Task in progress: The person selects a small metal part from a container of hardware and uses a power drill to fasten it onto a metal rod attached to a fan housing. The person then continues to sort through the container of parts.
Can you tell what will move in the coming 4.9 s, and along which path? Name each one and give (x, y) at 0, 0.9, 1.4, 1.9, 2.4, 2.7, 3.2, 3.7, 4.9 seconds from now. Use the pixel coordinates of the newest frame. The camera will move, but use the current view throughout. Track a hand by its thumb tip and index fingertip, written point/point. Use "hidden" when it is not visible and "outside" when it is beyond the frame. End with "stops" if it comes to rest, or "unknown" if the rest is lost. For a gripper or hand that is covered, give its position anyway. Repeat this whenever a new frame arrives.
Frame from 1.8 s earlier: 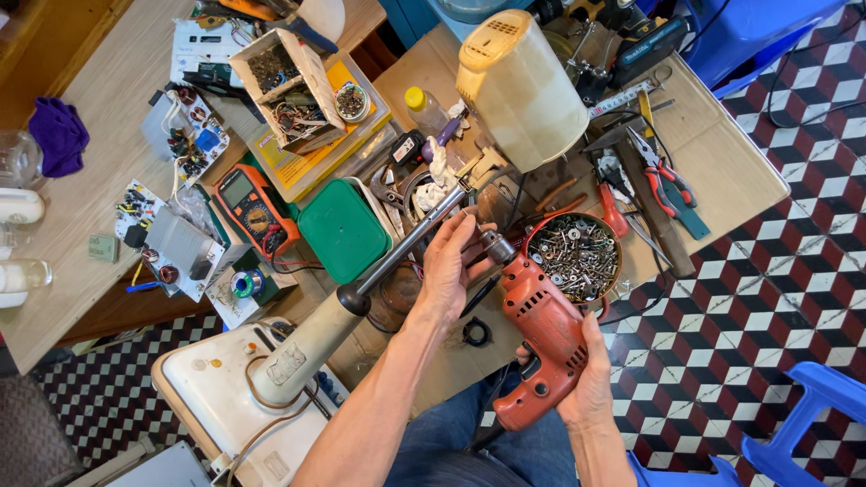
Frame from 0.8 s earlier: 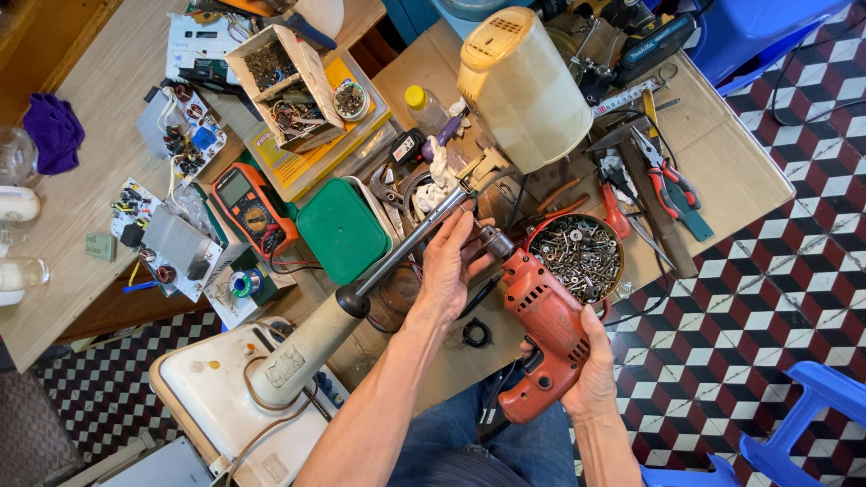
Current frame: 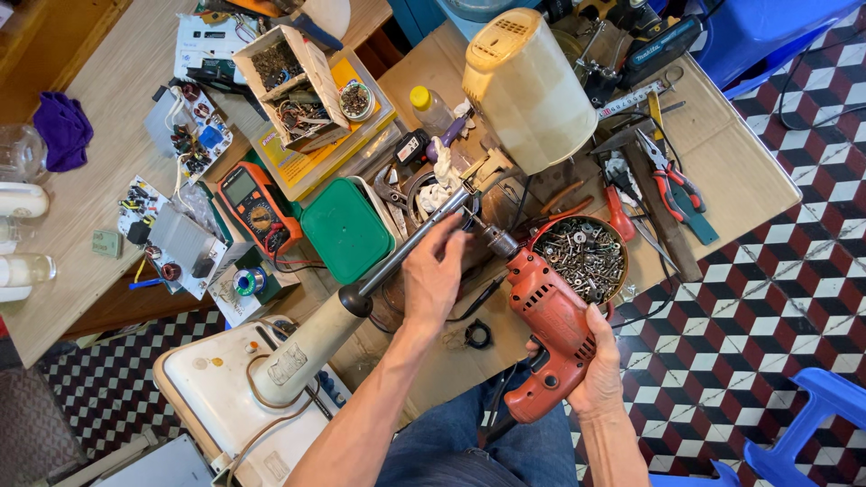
left hand: (463, 235)/(454, 212) (444, 195)/(460, 202) (446, 193)/(462, 198) (452, 189)/(462, 200) (454, 203)/(463, 196) (457, 211)/(465, 198) (457, 209)/(463, 196) (457, 208)/(463, 194) (461, 216)/(462, 192)

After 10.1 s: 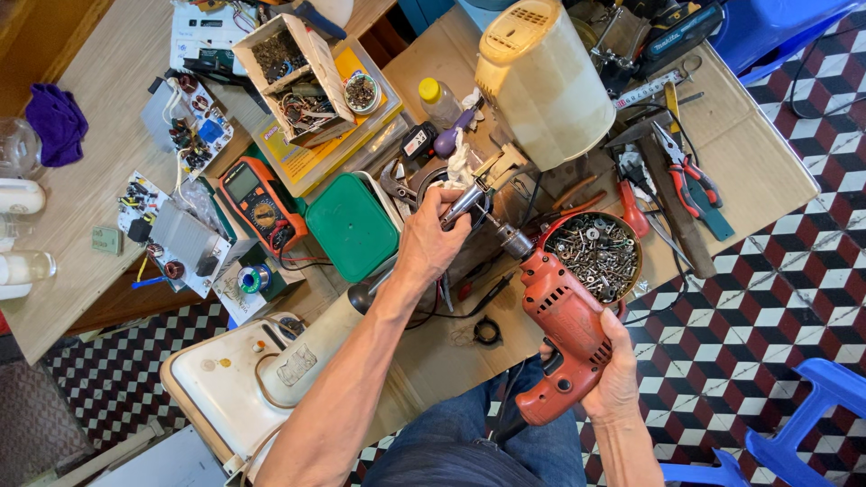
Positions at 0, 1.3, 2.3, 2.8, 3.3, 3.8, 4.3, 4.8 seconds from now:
red power drill: (566, 318) (578, 344) (693, 346) (709, 314) (786, 305) (817, 300) (805, 298) (676, 287)
cream fan stand with metal rod and motor housing: (396, 264) (405, 270) (412, 280) stops
left hand: (466, 218)/(457, 196) (479, 220)/(468, 200) (492, 268)/(487, 250) (541, 260)/(551, 258) (555, 255)/(548, 252) (574, 215)/(555, 218) (565, 210)/(558, 212) (503, 312)/(494, 309)
right hand: (611, 314)/(572, 303) (629, 340)/(585, 323) (756, 328)/(701, 313) (749, 277)/(703, 278) (827, 271)/(771, 278) outside/(816, 281) (864, 279)/(803, 282) (690, 251)/(662, 265)

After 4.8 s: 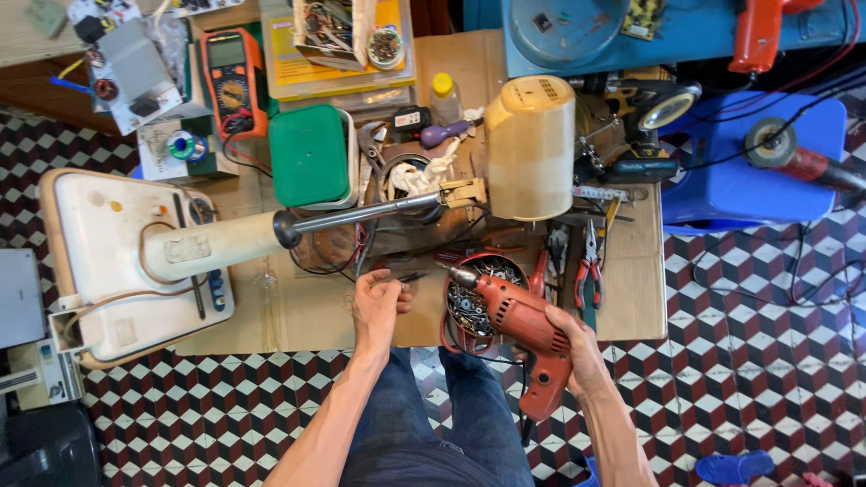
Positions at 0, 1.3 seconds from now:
red power drill: (529, 329) (478, 263)
cream fan stand with metal rod and motor housing: (330, 221) (325, 201)
left hand: (395, 282)/(388, 275) (391, 199)/(387, 175)
right hand: (553, 309)/(529, 310) (468, 151)/(470, 173)

